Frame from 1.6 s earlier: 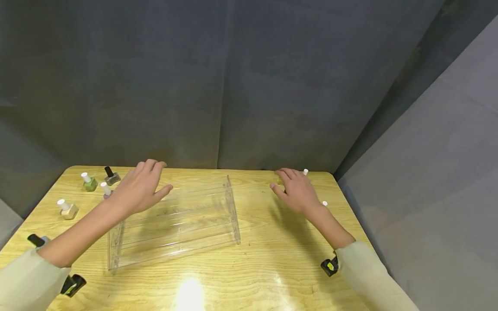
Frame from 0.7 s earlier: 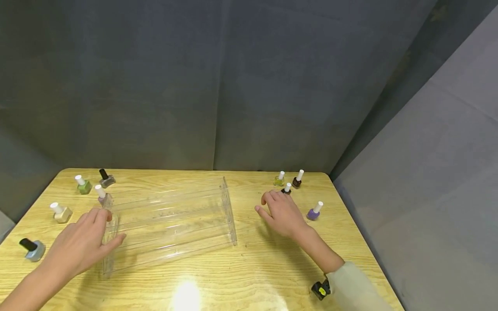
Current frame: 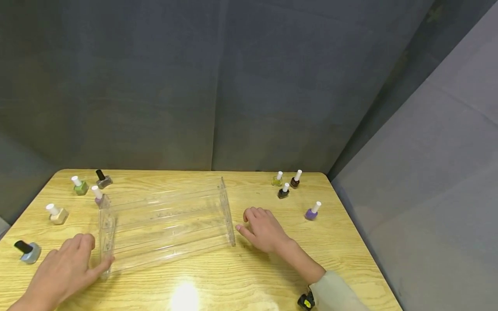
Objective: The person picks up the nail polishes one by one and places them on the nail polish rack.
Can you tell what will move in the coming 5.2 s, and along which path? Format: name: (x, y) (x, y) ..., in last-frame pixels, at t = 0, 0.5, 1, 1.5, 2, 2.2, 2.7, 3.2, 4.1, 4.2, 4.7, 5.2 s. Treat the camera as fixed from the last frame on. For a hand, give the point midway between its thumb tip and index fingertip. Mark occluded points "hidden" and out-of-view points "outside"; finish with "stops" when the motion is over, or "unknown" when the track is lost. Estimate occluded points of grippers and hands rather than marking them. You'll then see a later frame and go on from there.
clear acrylic nail polish rack: (169, 227) (169, 227) (169, 227) (169, 226) (173, 223) (177, 218) (188, 204) (199, 194) (206, 188) stops
left hand: (115, 253) (117, 257) (119, 257) (120, 255) (123, 250) (126, 244) (139, 227) (154, 215) (165, 206) stops
right hand: (250, 223) (241, 229) (237, 227) (237, 224) (242, 224) (245, 221) (253, 213) (260, 206) (264, 201) stops

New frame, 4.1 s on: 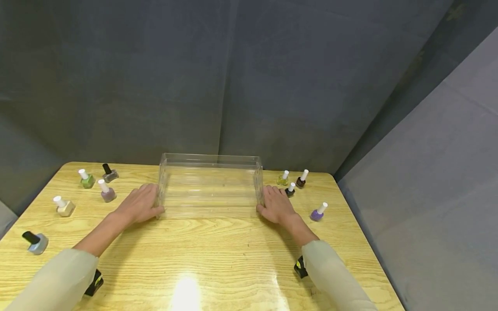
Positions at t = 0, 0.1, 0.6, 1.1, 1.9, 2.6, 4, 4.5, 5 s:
bright purple nail polish with white cap: (319, 213) (319, 213) (319, 213) (319, 213) (319, 213) (319, 213) (319, 212) (315, 212) (302, 202)
right hand: (269, 201) (268, 200) (267, 199) (266, 198) (286, 192) (315, 197) (326, 208) (322, 207) (309, 197)

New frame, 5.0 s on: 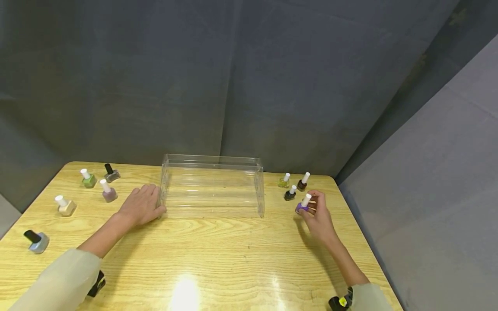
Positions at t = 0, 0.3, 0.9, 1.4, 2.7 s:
bright purple nail polish with white cap: (303, 205) (294, 196) (270, 179) (249, 174) (207, 156)
right hand: (310, 200) (300, 193) (276, 175) (256, 169) (215, 152)

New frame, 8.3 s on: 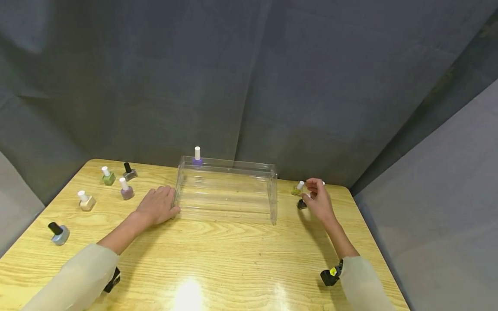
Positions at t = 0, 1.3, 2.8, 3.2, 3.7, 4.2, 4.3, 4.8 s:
black nail polish with white cap: (303, 203) (302, 203) (282, 173) (266, 165) (247, 160) (234, 158) (233, 158) (229, 160)
right hand: (310, 187) (309, 199) (288, 171) (274, 164) (255, 159) (242, 157) (241, 157) (237, 157)

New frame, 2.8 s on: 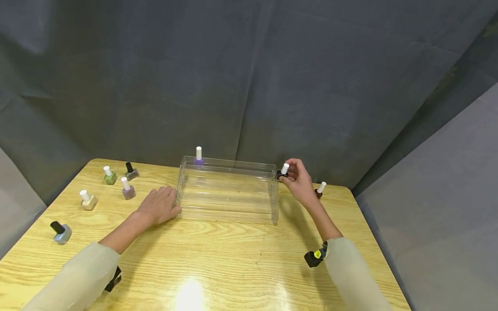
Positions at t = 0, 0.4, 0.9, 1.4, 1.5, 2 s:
black nail polish with white cap: (283, 173) (268, 165) (249, 160) (236, 158) (234, 158) (230, 160)
right hand: (289, 171) (275, 164) (256, 159) (244, 157) (242, 157) (238, 157)

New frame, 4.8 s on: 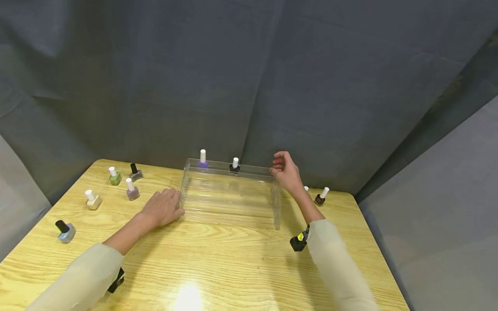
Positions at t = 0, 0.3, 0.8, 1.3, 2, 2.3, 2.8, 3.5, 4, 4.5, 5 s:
yellow-green nail polish with white cap: (306, 189) (306, 189) (306, 189) (306, 189) (301, 193) (300, 194) (299, 194) (293, 176) (281, 168) (271, 168) (270, 169)
right hand: (279, 163) (294, 167) (306, 178) (308, 183) (308, 189) (309, 191) (308, 190) (301, 172) (290, 165) (282, 164) (279, 166)

